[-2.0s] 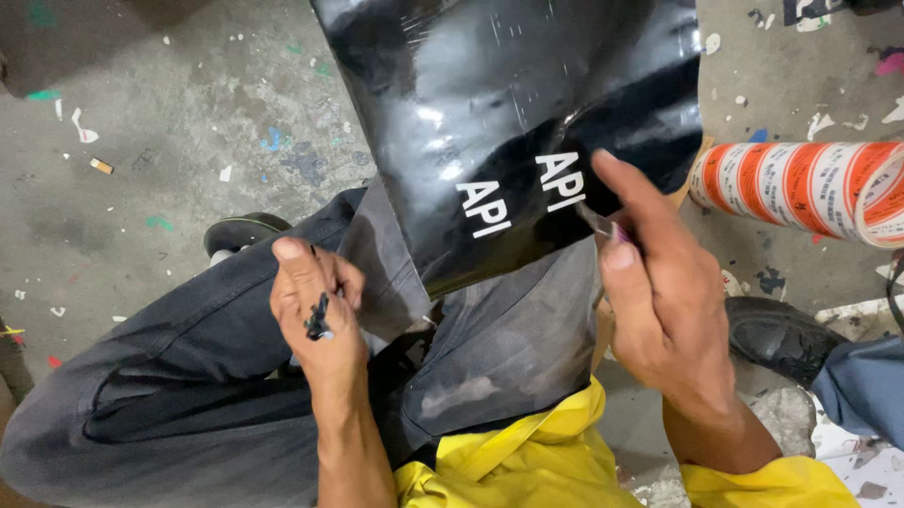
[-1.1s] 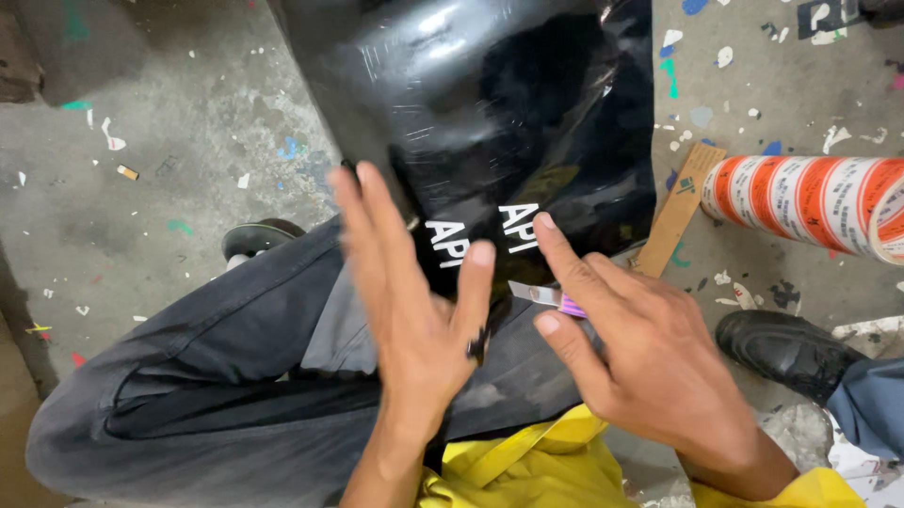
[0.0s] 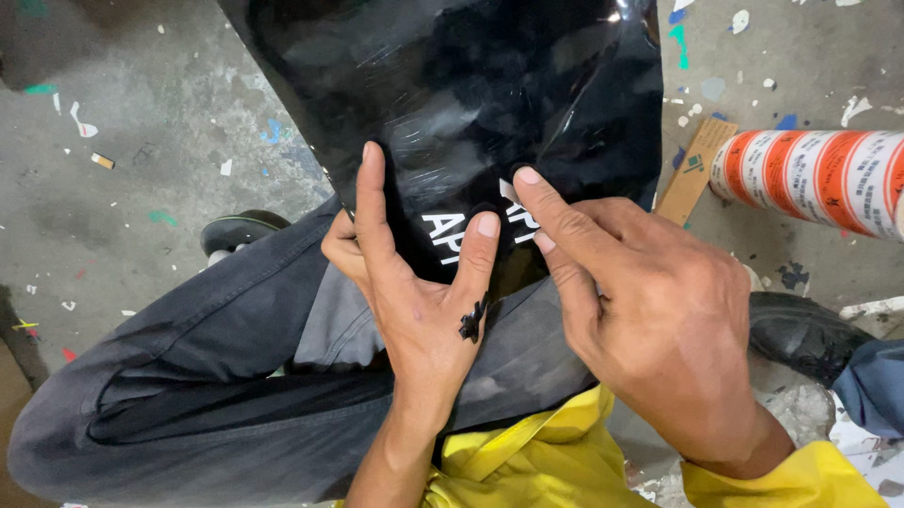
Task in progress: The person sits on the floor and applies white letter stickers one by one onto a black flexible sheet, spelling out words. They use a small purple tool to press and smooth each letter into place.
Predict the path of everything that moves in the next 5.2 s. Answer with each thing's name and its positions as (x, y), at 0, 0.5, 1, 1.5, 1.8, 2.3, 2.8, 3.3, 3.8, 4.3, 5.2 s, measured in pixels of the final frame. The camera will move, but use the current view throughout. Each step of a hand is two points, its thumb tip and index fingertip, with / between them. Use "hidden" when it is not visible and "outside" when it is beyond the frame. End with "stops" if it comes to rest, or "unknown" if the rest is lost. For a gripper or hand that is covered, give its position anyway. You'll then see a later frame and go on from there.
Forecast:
purple utility knife: (544, 219) (544, 215) (579, 220) (554, 190) (542, 181) (541, 175) (552, 168) (547, 168) (549, 162) (564, 162) (609, 165)
left hand: (492, 222)/(366, 155) (493, 221)/(368, 157) (495, 217)/(368, 152) (496, 216)/(375, 158) (496, 218)/(407, 160) (487, 206)/(475, 153) (456, 229)/(503, 167) (456, 234)/(504, 175) (458, 240)/(505, 170) (465, 237)/(514, 163) (469, 240)/(512, 160)
right hand: (547, 241)/(522, 175) (550, 237)/(524, 171) (538, 233)/(510, 167) (558, 207)/(530, 141) (547, 192)/(512, 128) (553, 196)/(519, 131) (554, 184)/(528, 119) (547, 188)/(521, 123) (552, 183)/(528, 125) (562, 181)/(541, 120) (579, 174)/(577, 104)

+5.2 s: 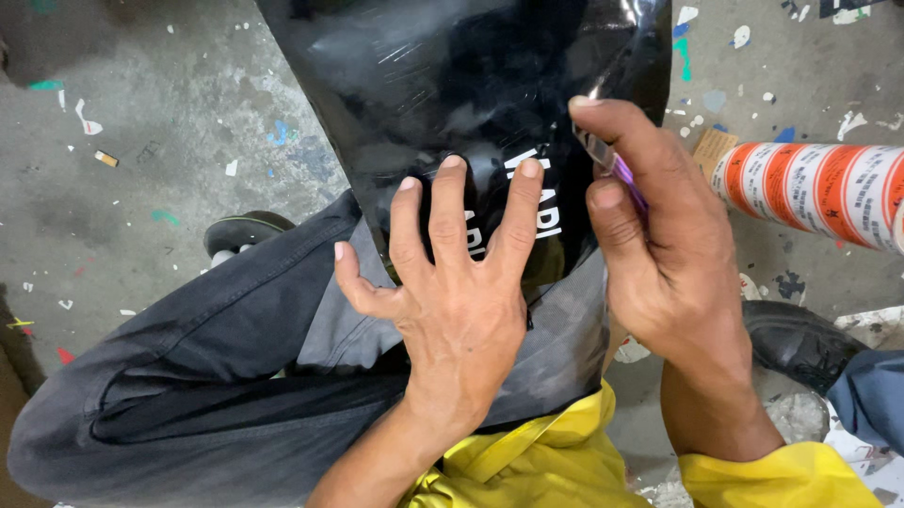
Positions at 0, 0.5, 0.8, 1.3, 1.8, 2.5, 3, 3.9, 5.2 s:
glossy black vinyl sheet with white letters: (483, 113) (486, 113) (485, 115) (485, 112) (463, 72) (461, 66) (454, 73) (463, 72) (494, 67)
purple utility knife: (623, 172) (618, 178) (610, 178) (596, 197) (571, 219) (592, 224) (589, 227) (564, 244) (602, 226)
small black vinyl scrap: hidden hidden hidden hidden hidden hidden hidden (511, 165) (530, 146)
left hand: (479, 243)/(525, 165) (502, 224)/(478, 173) (504, 223)/(478, 174) (504, 199)/(480, 151) (520, 196)/(516, 170) (522, 205)/(506, 178) (517, 213)/(512, 193) (506, 175)/(488, 163) (516, 145)/(502, 139)
right hand: (593, 180)/(593, 112) (586, 186)/(584, 112) (582, 192)/(576, 124) (582, 211)/(562, 150) (564, 240)/(540, 197) (556, 251)/(525, 216) (564, 254)/(521, 218) (543, 243)/(539, 172) (548, 230)/(531, 165)

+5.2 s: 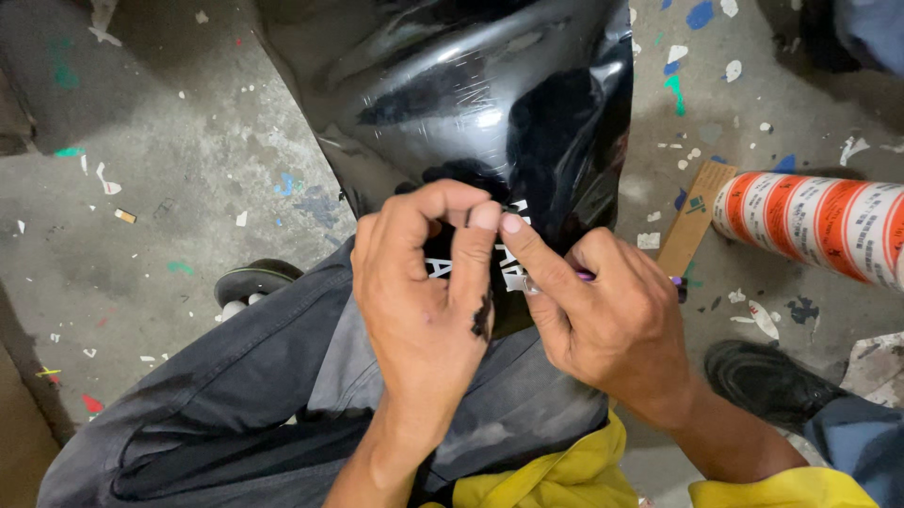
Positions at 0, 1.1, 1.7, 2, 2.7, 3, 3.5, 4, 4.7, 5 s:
glossy black vinyl sheet with white letters: (466, 141) (473, 162) (484, 169) (479, 181) (479, 187) (470, 173) (467, 148) (454, 135) (438, 140) (439, 138)
purple utility knife: (579, 277) (589, 289) (599, 290) (594, 296) (596, 292) (590, 283) (584, 273) (580, 272) stops
small black vinyl scrap: (501, 212) (405, 323) (409, 312) (408, 314) (364, 272) hidden hidden hidden hidden hidden
left hand: (489, 212)/(476, 207) (367, 356)/(355, 335) (372, 369)/(365, 364) (385, 370)/(381, 356) (339, 321)/(327, 320) (310, 269)/(325, 242) (304, 248)/(293, 212) (315, 273)/(303, 202) (317, 266)/(323, 258) (359, 273)/(348, 254)
right hand: (531, 279)/(508, 225) (547, 278)/(573, 208) (557, 284)/(597, 216) (552, 289)/(588, 227) (552, 286)/(575, 229) (549, 280)/(570, 223) (550, 272)/(569, 215) (542, 272)/(563, 214) (535, 274)/(555, 216) (536, 273)/(553, 217)

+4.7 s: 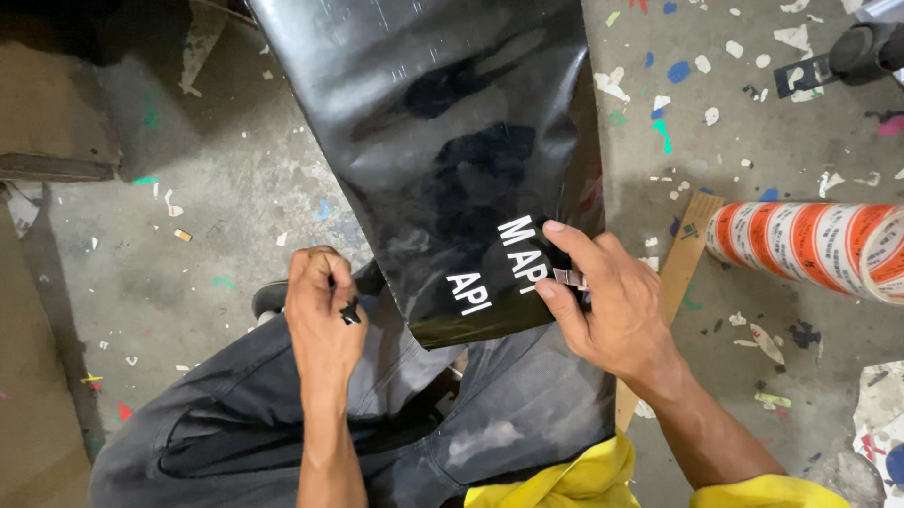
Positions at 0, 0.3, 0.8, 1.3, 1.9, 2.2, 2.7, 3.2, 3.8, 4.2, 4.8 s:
glossy black vinyl sheet with white letters: (452, 162) (453, 161) (452, 159) (462, 162) (475, 158) (469, 161) (479, 159) (468, 153) (477, 147) (486, 160) (490, 167)
purple utility knife: (576, 279) (576, 278) (570, 280) (577, 274) (580, 270) (577, 273) (586, 273) (584, 273) (613, 270) (545, 242) (532, 269)
left hand: (340, 280)/(347, 272) (378, 287)/(369, 270) (333, 299)/(350, 278) (359, 290)/(329, 240) (317, 276)/(311, 279) (316, 324)/(318, 315) (328, 345)/(327, 350) (316, 324)/(307, 332) (462, 259)/(438, 221) (471, 264)/(384, 211) (470, 265)/(448, 237)
right hand: (541, 282)/(556, 225) (542, 281)/(554, 226) (544, 283)/(546, 228) (546, 278)/(561, 215) (543, 275)/(565, 211) (539, 278)/(561, 215) (543, 277)/(573, 215) (542, 277)/(565, 214) (577, 271)/(609, 224) (535, 243)/(524, 213) (518, 279)/(499, 227)

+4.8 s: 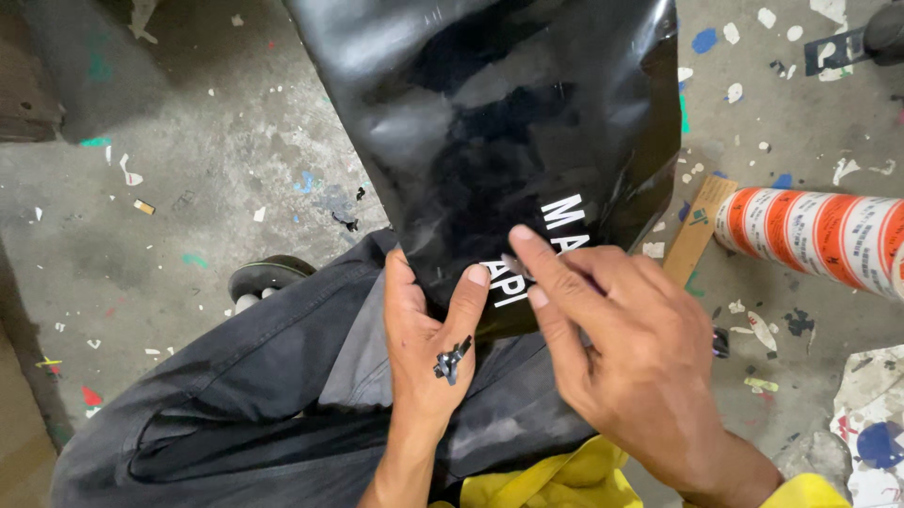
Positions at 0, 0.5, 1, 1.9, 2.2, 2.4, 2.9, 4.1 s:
glossy black vinyl sheet with white letters: (508, 155) (501, 168) (504, 172) (508, 172) (510, 174) stops
purple utility knife: (558, 282) (555, 271) (550, 267) (584, 270) (590, 266) (591, 268) (575, 273) (591, 268)
left hand: (480, 267)/(456, 231) (481, 252)/(471, 238) (483, 256)/(472, 237) (483, 256)/(473, 228) (461, 253)/(467, 226) (462, 249)/(470, 233) stops
right hand: (540, 290)/(523, 232) (546, 280)/(538, 251) (544, 283)/(531, 249) (551, 285)/(511, 236) (542, 273)/(514, 234) (537, 273)/(513, 239) (542, 280)/(545, 228) (534, 276)/(513, 241)

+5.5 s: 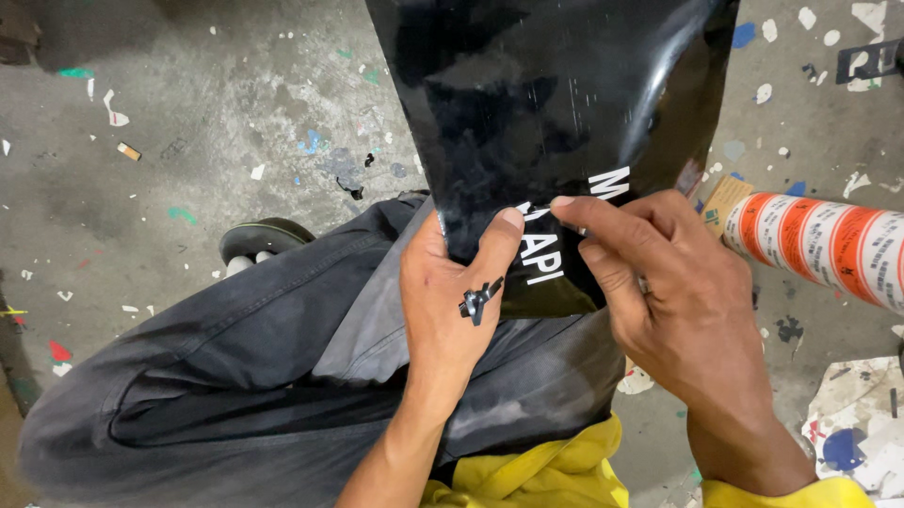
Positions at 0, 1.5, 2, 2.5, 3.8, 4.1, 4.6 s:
purple utility knife: (607, 240) (610, 240) (608, 253) (588, 269) (604, 261) (605, 262) (612, 261)
left hand: (509, 212)/(512, 209) (518, 219)/(509, 206) (509, 210)/(503, 199) (504, 209)/(499, 202) (530, 197)/(521, 188) (530, 161)/(523, 163) (391, 188)/(388, 181)
right hand: (580, 241)/(567, 202) (557, 239)/(533, 198) (555, 254)/(572, 183) (569, 259)/(544, 213) (579, 267)/(532, 219) (578, 263)/(531, 215) (581, 263)/(534, 208)

